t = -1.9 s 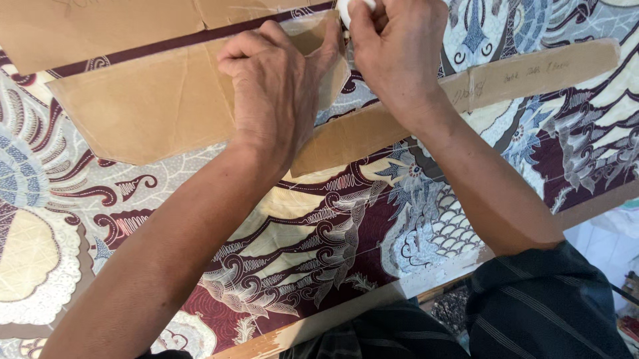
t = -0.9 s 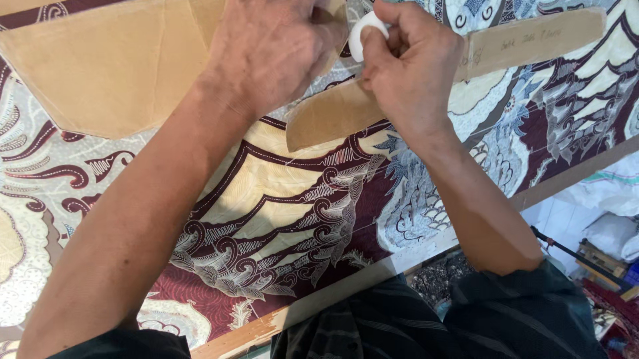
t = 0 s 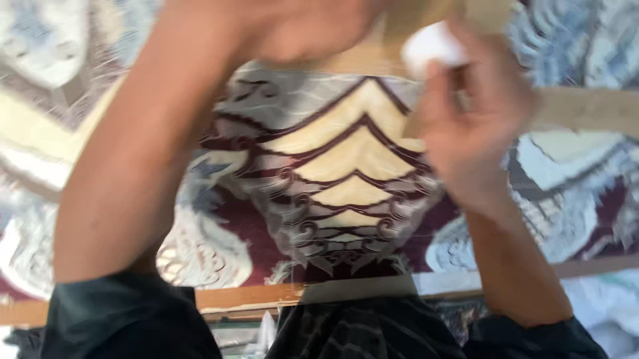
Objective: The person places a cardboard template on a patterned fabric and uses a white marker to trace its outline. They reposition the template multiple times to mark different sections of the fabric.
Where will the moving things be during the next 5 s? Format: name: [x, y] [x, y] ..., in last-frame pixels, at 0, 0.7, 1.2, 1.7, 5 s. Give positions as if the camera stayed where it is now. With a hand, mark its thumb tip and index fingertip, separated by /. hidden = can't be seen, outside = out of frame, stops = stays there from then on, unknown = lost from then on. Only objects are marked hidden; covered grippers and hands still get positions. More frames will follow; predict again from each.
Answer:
white tailor's chalk: [432, 48] [322, 62] [255, 71] [376, 74] hidden
long narrow cardboard template with handwriting: [584, 110] [584, 110] [584, 110] [584, 110] [542, 94]
left hand: [349, 18]/[350, 15] [356, 24]/[351, 20] [355, 31]/[346, 26] [338, 13]/[317, 30] [593, 165]/[612, 125]
right hand: [439, 69]/[446, 42] [263, 70]/[254, 64] [287, 74]/[263, 64] [399, 80]/[386, 68] outside

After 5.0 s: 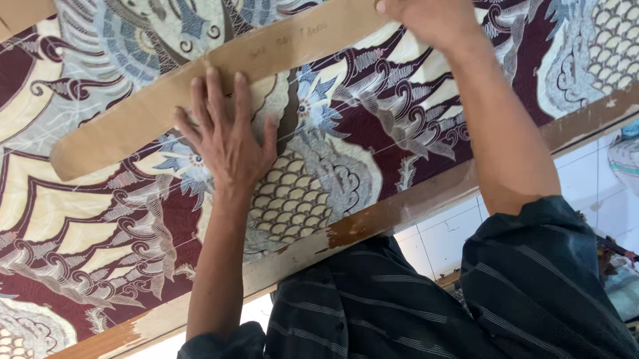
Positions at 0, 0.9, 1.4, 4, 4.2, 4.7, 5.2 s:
white tailor's chalk: hidden hidden hidden hidden hidden [83, 95] [49, 122]
long narrow cardboard template with handwriting: [208, 75] [246, 62] [227, 73] hidden [273, 55] [221, 76] [221, 73]
left hand: [269, 113]/[238, 74] [76, 164]/[52, 161] [64, 167]/[58, 168] unknown
right hand: [383, 1]/outside [411, 7]/[413, 10] unknown

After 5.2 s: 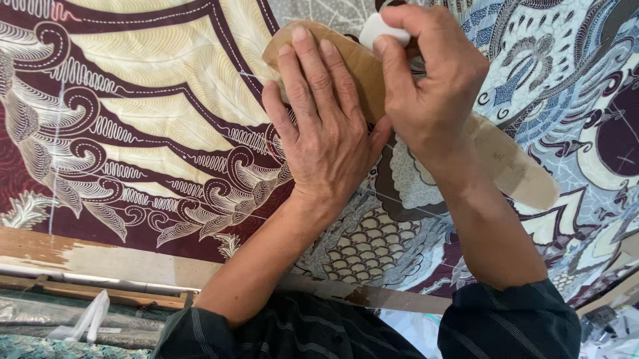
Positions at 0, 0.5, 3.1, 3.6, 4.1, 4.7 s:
white tailor's chalk: [382, 32] [328, 22] [418, 140] [563, 202] hidden hidden
left hand: [385, 105]/[319, 46] [393, 94]/[321, 42] [304, 57]/[310, 57] [450, 124]/[461, 126] unknown
right hand: [388, 38]/[391, 23] [364, 28]/[348, 26] [417, 141]/[415, 136] [558, 201]/[576, 201] [400, 140]/[401, 133] [417, 142]/[421, 140]

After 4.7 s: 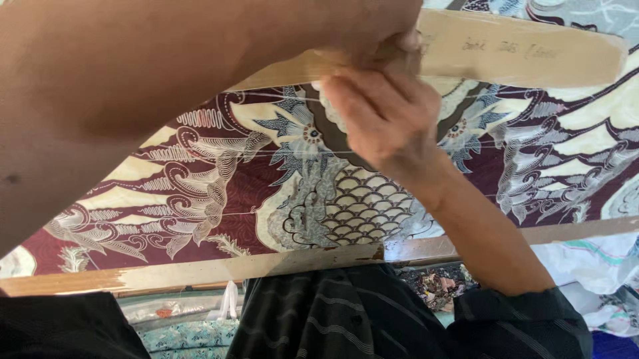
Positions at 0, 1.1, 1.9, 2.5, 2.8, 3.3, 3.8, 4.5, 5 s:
white tailor's chalk: hidden [436, 77] [426, 91] [496, 87] [532, 85] [490, 68] [470, 29] [417, 23] [373, 17]
left hand: [389, 51]/[400, 39] [273, 43]/[350, 45] [362, 72]/[391, 56] [335, 92]/[408, 75] [388, 116]/[441, 72] [400, 131]/[464, 70] [410, 124]/[461, 71] [372, 123]/[396, 72] [267, 64]/[231, 31]
right hand: [338, 85]/[335, 83] [447, 96]/[446, 83] [439, 103]/[439, 94] [481, 96]/[482, 92] [533, 79]/[548, 72] [489, 73]/[509, 64] [489, 40]/[488, 29] [433, 37]/[433, 24] [396, 23]/[390, 21]

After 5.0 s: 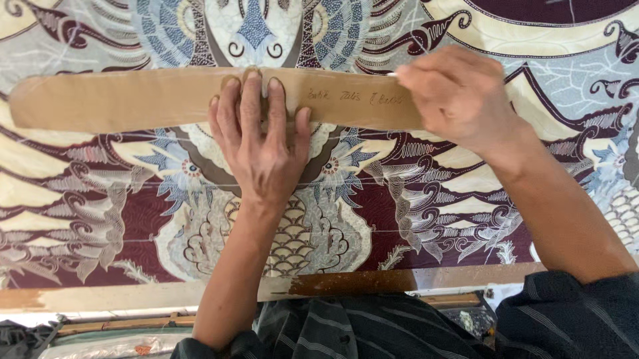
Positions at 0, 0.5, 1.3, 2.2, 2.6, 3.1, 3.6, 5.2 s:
white tailor's chalk: [392, 74] [263, 67] [235, 59] [115, 74] [27, 77] [231, 32] hidden hidden
long narrow cardboard template with handwriting: [245, 95] [245, 95] [245, 95] [245, 95] [245, 95] [262, 145] outside hidden
left hand: [303, 109]/[277, 85] [288, 110]/[268, 78] [294, 141]/[267, 84] [297, 161]/[279, 106] [299, 161]/[279, 102] [240, 134]/[231, 114] outside [503, 274]/[505, 261]
right hand: [412, 78]/[406, 76] [265, 83]/[258, 65] [262, 65]/[249, 58] [143, 89]/[123, 72] [54, 84]/[34, 76] [244, 38]/[226, 32] outside outside

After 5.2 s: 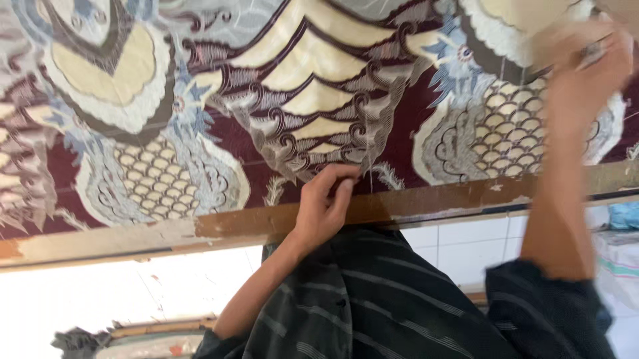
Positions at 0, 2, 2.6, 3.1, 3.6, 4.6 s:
white tailor's chalk: hidden [82, 130] [96, 133] [87, 134] hidden hidden
small straight-edged cardboard template: hidden [25, 141] [31, 141] [27, 143] [2, 134] outside
left hand: [348, 182]/[353, 170] [22, 145]/[11, 135] [24, 147]/[11, 133] [24, 147]/[11, 134] [34, 148]/[18, 126] [60, 140]/[55, 128]
right hand: [547, 41]/[550, 39] [70, 132]/[80, 131] [82, 134]/[93, 131] [71, 131]/[84, 131] unknown

